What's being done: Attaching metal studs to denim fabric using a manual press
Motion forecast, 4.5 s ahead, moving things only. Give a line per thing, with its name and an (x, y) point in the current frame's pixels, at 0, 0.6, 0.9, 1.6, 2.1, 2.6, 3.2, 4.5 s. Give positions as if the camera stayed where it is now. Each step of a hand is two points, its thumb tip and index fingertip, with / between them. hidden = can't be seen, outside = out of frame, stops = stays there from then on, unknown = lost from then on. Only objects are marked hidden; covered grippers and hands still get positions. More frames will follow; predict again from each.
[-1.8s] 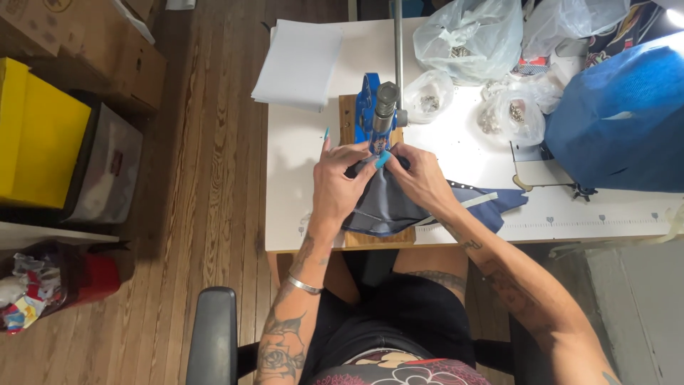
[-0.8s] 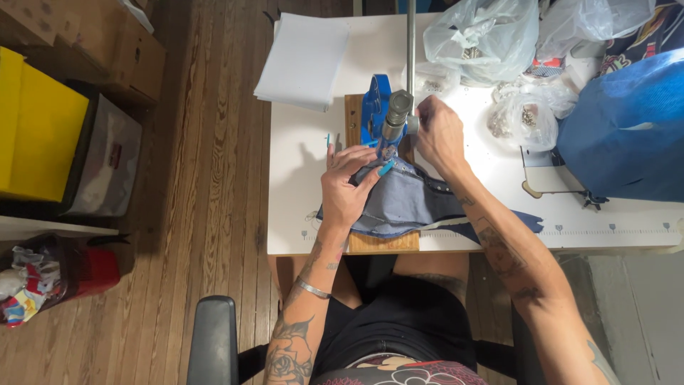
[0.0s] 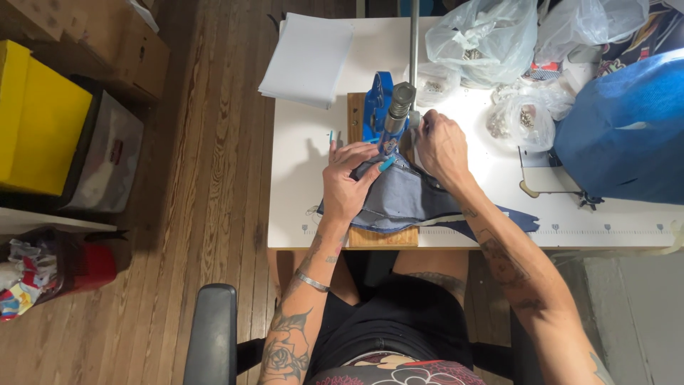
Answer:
metal press lever with blue grip: (415, 45) (415, 45) (415, 45) (415, 45) (415, 45) (415, 45) (415, 45) (430, 44)
right hand: (420, 124)/(425, 128) (421, 133)/(425, 129) (391, 158)/(397, 158) (392, 158)/(392, 156) (378, 162)/(389, 158) (381, 165)/(395, 162) (489, 24)/(460, 28) outside

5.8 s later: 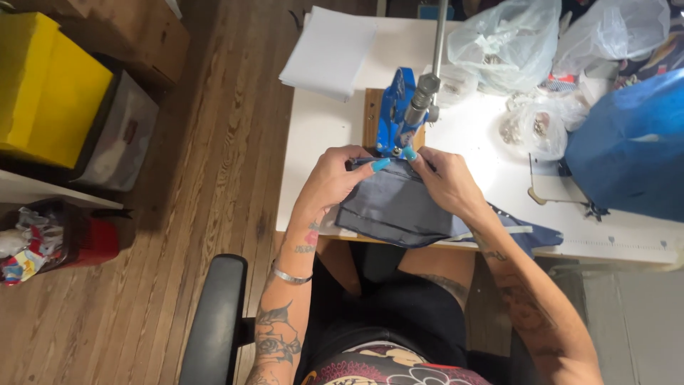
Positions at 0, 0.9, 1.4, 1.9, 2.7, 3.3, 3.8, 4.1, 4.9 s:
blue denim fabric piece: (411, 205) (432, 213) (434, 206) (435, 208) (424, 205) (431, 207) (428, 208) (427, 208) (421, 210)
small metal stud: hidden hidden hidden hidden hidden hidden (480, 119) (443, 128) (385, 151)
left hand: (379, 162)/(376, 160) (379, 179)/(378, 178) stops
right hand: (416, 155)/(422, 174) (450, 117)/(453, 123) (575, 112)/(575, 123) (513, 127)/(519, 111) (534, 127)/(535, 125) (546, 115)/(554, 101) (491, 118)/(498, 107) (449, 126)/(458, 113) (399, 149)/(402, 143)

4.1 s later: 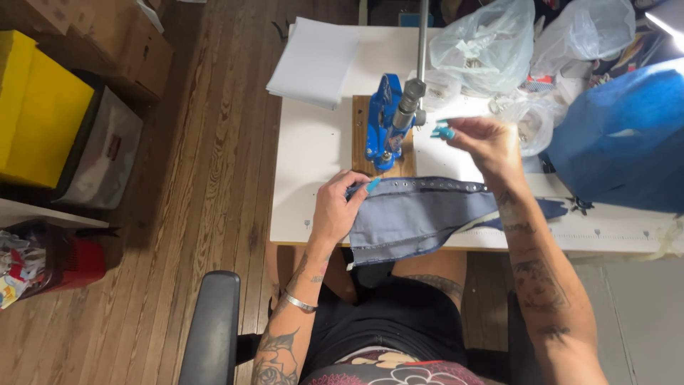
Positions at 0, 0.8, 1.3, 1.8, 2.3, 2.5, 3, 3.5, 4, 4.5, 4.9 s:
blue denim fabric piece: (422, 214) (416, 216) (418, 215) (410, 204) (404, 201) (401, 201) (414, 202) (423, 194) (424, 198) (426, 205) (427, 210)
small metal stud: (434, 135) (378, 159) (386, 162) hidden hidden hidden hidden hidden hidden hidden hidden
left hand: (370, 185)/(370, 183) (371, 185)/(370, 184) (373, 181)/(374, 180) (367, 157)/(364, 164) (369, 152)/(365, 160) (377, 152)/(367, 144) (400, 155)/(395, 153) (397, 157)/(388, 153) (398, 158)/(390, 151) (399, 160)/(388, 153) (399, 160)/(391, 157)
right hand: (439, 132)/(447, 120) (391, 156)/(394, 150) (416, 171)/(411, 163) (407, 150)/(408, 163) (402, 154)/(404, 161) (400, 156)/(404, 160) (409, 161)/(412, 154) (431, 139)/(421, 118) (467, 172)/(456, 150) (494, 206)/(485, 193) (524, 248)/(528, 240)

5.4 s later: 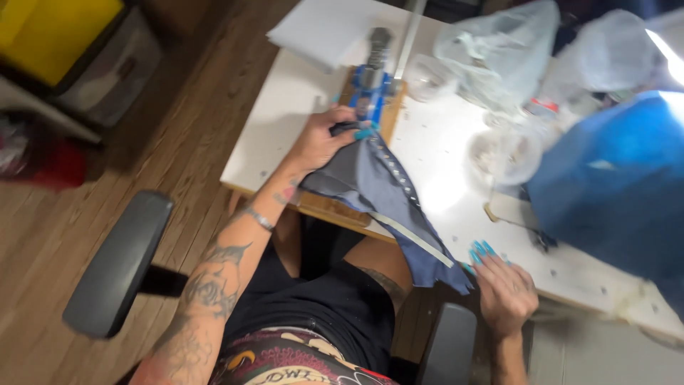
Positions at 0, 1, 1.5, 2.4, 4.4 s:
blue denim fabric piece: (379, 192) (356, 169) (358, 173) (358, 174) (366, 183)
metal press lever with blue grip: (410, 32) (410, 32) (410, 32) (410, 32) (458, 40)
right hand: (481, 264)/(475, 263) (354, 114)/(362, 122) (359, 127)/(363, 127) (351, 122)/(357, 111) outside

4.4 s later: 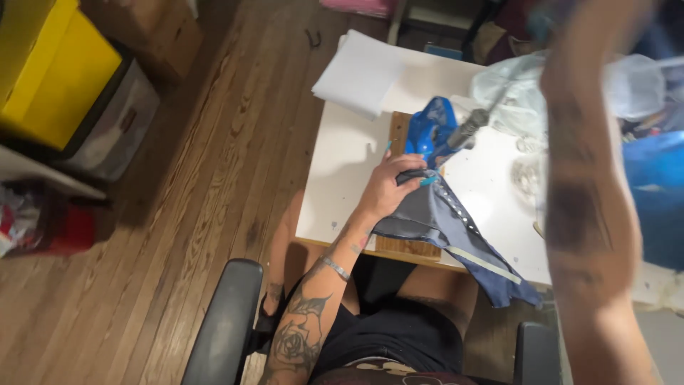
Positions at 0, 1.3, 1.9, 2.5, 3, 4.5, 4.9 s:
blue denim fabric piece: (438, 225) (431, 214) (436, 216) (437, 210) (474, 244) stops
metal press lever with blue grip: (504, 91) (491, 77) stops
left hand: (423, 179)/(426, 166) (396, 163)/(386, 170) (406, 169)/(396, 186) (415, 157)/(413, 179) (417, 218)/(405, 230) (411, 210)/(395, 225) (409, 211)/(393, 227)
right hand: outside/(610, 18) (452, 167)/(455, 181) (433, 168)/(432, 182) (434, 162)/(430, 177) (482, 198)/(491, 202) (535, 183)/(538, 180) (545, 176)/(546, 169)

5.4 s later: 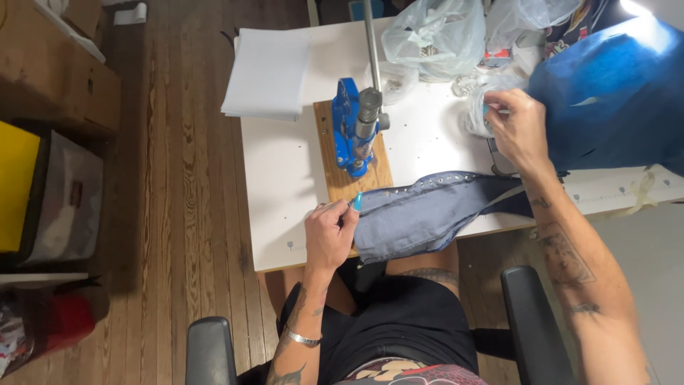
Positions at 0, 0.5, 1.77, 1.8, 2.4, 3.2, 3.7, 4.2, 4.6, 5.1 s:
blue denim fabric piece: (427, 213) (428, 215) (423, 214) (422, 214) (417, 218) (415, 215) (419, 217) (413, 215) (399, 208) (396, 202)
small metal stud: hidden hidden (450, 148) (446, 151) (404, 158) (347, 167) (351, 169) (356, 165) hidden hidden
left hand: (354, 206)/(345, 228) (353, 206)/(344, 228) (352, 204)/(343, 227) (352, 204)/(343, 227) (350, 203)/(343, 227) (348, 201)/(340, 226) (349, 202)/(341, 227) (341, 193)/(346, 203) (328, 178)/(335, 197) (325, 173)/(333, 196)
right hand: (488, 110)/(483, 98) (488, 121)/(496, 112) (461, 138)/(463, 130) (457, 142)/(458, 135) (387, 167)/(391, 138) (352, 164)/(369, 148) (358, 168)/(369, 147) (382, 173)/(381, 171) (373, 153)/(381, 169) (371, 147)/(376, 161)

